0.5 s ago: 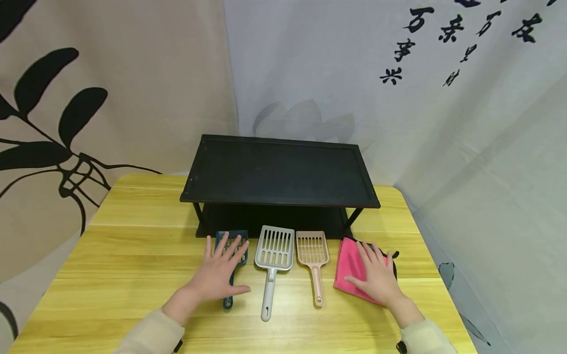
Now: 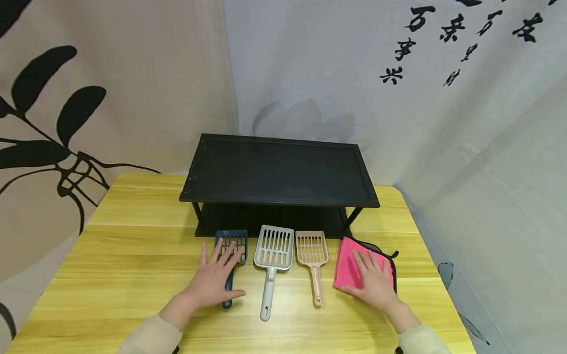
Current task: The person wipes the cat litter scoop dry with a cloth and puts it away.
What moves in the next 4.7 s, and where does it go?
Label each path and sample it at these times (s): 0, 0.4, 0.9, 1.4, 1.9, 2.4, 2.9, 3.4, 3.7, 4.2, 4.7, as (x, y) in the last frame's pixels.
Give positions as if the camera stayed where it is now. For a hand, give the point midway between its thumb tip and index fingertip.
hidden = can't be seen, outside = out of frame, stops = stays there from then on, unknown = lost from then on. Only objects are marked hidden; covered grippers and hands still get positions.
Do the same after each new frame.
blue litter scoop: (231, 258) (231, 258) (231, 259) (229, 255) (227, 253) (230, 252) (254, 251) (271, 251) (282, 253) stops
pink cloth with black trim: (364, 270) (364, 270) (364, 270) (366, 268) (364, 268) (363, 263) (356, 257) (347, 253) (332, 250) (320, 254) (311, 266)
left hand: (238, 270) (229, 273) (215, 272) (207, 274) (205, 267) (205, 265) (224, 261) (243, 257) (254, 257) (256, 253) (263, 254)
right hand: (341, 268) (335, 274) (335, 273) (339, 267) (352, 255) (359, 245) (359, 235) (350, 228) (334, 225) (309, 227) (283, 249)

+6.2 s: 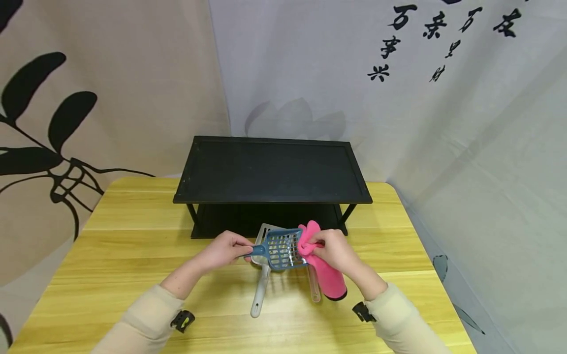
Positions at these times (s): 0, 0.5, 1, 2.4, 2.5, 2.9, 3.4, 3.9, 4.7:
blue litter scoop: (276, 250) (275, 260) (279, 261) (270, 240) (268, 239) (269, 233) (272, 242) (272, 243) (273, 250)
pink cloth with black trim: (322, 261) (320, 246) (305, 257) (328, 250) (326, 248) (305, 248) (301, 254) (313, 251) (325, 247)
left hand: (248, 250) (247, 259) (260, 256) (240, 245) (239, 245) (244, 243) (251, 251) (247, 254) (245, 252)
right hand: (305, 248) (315, 223) (281, 244) (317, 229) (317, 228) (297, 231) (289, 238) (306, 232) (312, 227)

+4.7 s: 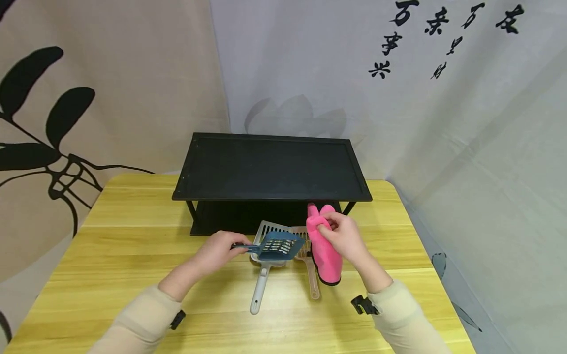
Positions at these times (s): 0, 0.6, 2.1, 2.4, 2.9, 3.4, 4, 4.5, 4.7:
blue litter scoop: (272, 248) (275, 251) (279, 258) (275, 251) (263, 228) (255, 202) (236, 180) (227, 179) (226, 180)
pink cloth with black trim: (324, 245) (311, 250) (302, 247) (308, 248) (317, 242) (327, 242) stops
left hand: (245, 250) (253, 251) (249, 253) (241, 246) (232, 232) (225, 217) (213, 202) stops
right hand: (312, 224) (292, 236) (292, 232) (299, 228) (318, 222) (333, 221) stops

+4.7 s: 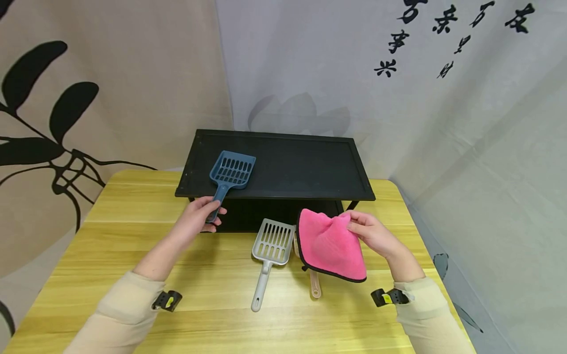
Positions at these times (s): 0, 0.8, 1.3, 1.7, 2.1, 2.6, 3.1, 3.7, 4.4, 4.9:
blue litter scoop: (229, 178) (228, 172) (225, 164) (226, 164) (226, 159) stops
white litter scoop: (271, 254) (271, 254) (271, 254) (271, 254) (271, 254) (271, 254) (271, 254) (272, 253) (263, 247) (258, 246)
left hand: (216, 201) (222, 209) (221, 199) (222, 204) (221, 203) (224, 205) (247, 253) (260, 281) (247, 262) (236, 259)

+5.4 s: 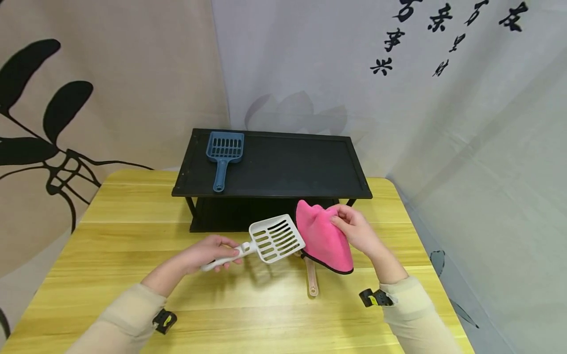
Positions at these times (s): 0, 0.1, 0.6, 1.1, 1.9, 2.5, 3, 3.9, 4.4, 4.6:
white litter scoop: (264, 243) (266, 242) (275, 238) (278, 240) (278, 240) (271, 246) (283, 254) (275, 244) stops
pink cloth with black trim: (324, 236) (322, 238) (311, 246) (303, 257) (323, 250) (323, 238) (304, 251) (323, 248) stops
left hand: (236, 251) (238, 250) (250, 245) (255, 245) (249, 243) (242, 249) (257, 253) (246, 247) stops
right hand: (322, 217) (317, 216) (290, 228) (277, 244) (302, 239) (314, 213) (280, 225) (308, 224) (309, 221) (309, 226)

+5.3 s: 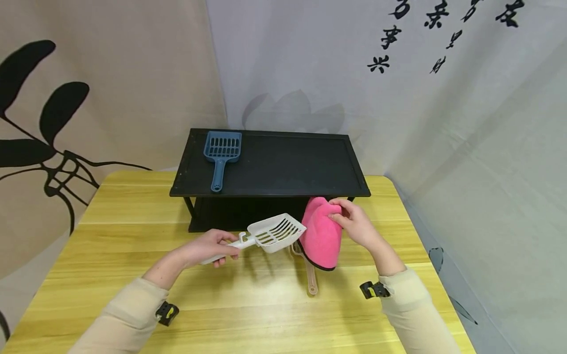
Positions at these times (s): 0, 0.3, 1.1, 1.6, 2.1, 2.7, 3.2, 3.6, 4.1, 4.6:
white litter scoop: (264, 235) (263, 234) (271, 233) (265, 229) (269, 239) (275, 247) (270, 245) (277, 265) (279, 260) (276, 249)
pink cloth with black trim: (321, 233) (315, 238) (305, 240) (316, 235) (321, 234) (310, 242) (314, 240) (301, 238) (290, 238) (296, 231)
left hand: (236, 249) (236, 249) (244, 250) (238, 242) (238, 246) (246, 250) (238, 249) (241, 260) (245, 255) (238, 248)
right hand: (323, 211) (313, 216) (299, 219) (315, 210) (318, 209) (286, 232) (298, 228) (299, 222) (286, 230) (300, 222)

